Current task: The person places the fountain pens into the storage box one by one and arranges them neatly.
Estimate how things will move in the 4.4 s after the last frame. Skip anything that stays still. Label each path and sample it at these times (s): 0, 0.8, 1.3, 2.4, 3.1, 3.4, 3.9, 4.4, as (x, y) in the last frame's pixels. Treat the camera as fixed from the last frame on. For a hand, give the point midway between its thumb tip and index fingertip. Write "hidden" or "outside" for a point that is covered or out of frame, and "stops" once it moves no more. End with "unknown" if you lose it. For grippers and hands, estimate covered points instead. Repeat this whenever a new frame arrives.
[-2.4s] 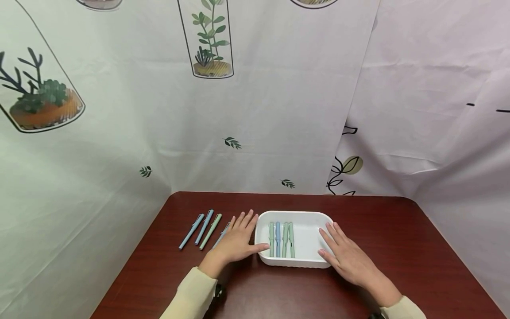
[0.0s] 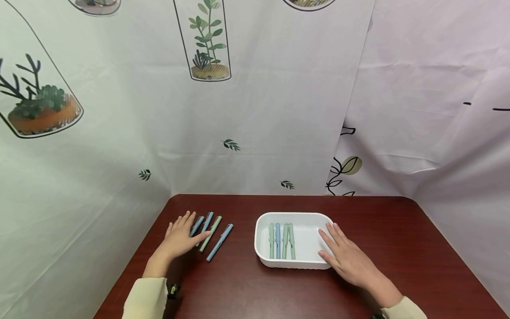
blue fountain pen: (193, 231) (193, 231) (193, 231) (192, 233) (191, 233) (191, 230) (194, 230) (204, 231)
left hand: (196, 224) (188, 226) (187, 228) (187, 231) (187, 231) (185, 229) (190, 228) (201, 230)

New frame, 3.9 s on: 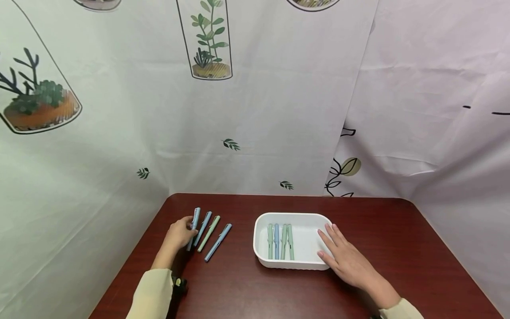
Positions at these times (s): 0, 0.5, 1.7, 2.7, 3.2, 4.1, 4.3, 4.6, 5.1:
blue fountain pen: (193, 229) (203, 231) (242, 229) (267, 233) (280, 232) (303, 236) (305, 237) (308, 239) (313, 242)
left hand: (188, 227) (200, 229) (240, 226) (266, 232) (279, 230) (303, 237) (306, 238) (309, 242) (314, 248)

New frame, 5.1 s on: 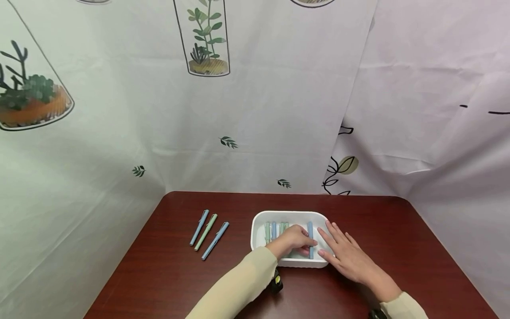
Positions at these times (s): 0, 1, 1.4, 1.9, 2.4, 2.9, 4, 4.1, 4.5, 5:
left hand: (312, 246) (313, 250) (308, 240) (296, 232) (259, 216) (235, 220) (218, 235) (218, 236) (215, 240) (213, 242)

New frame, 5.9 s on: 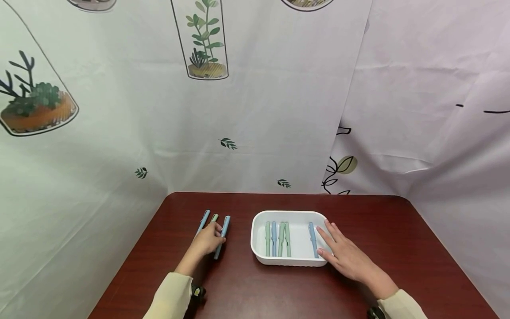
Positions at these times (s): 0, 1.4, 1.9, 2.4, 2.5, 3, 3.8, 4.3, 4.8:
blue fountain pen: (222, 237) (237, 230) (244, 225) (251, 224) (253, 224) (261, 224) (273, 226) (280, 226) (287, 228)
left hand: (218, 238) (235, 229) (242, 225) (250, 225) (251, 225) (260, 225) (272, 228) (279, 229) (287, 231)

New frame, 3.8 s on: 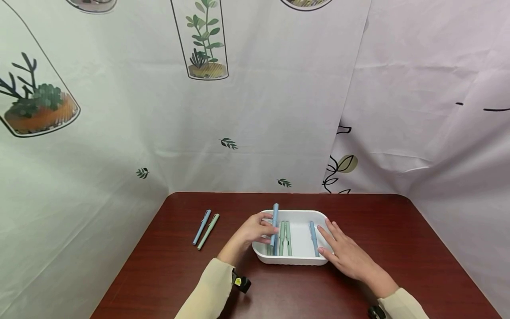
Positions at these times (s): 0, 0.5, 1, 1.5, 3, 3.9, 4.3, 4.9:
blue fountain pen: (274, 225) (280, 225) (288, 227) (297, 231) (306, 239) stops
left hand: (273, 227) (279, 228) (288, 230) (297, 234) (306, 245) (307, 244) (304, 242) (300, 234)

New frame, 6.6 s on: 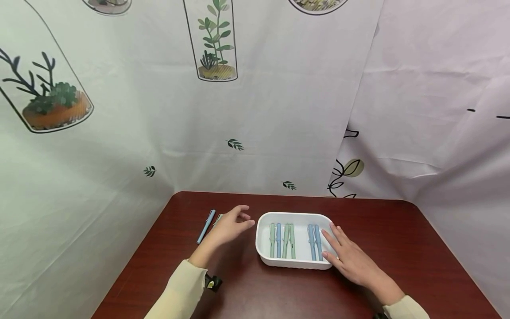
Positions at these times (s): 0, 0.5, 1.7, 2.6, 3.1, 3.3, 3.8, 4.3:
green fountain pen: (214, 228) (214, 228) (214, 228) (214, 232) (217, 232) (219, 230) (225, 226) (231, 225)
left hand: (247, 217) (230, 216) (214, 225) (210, 231) (212, 235) (213, 234) (219, 232) (227, 229)

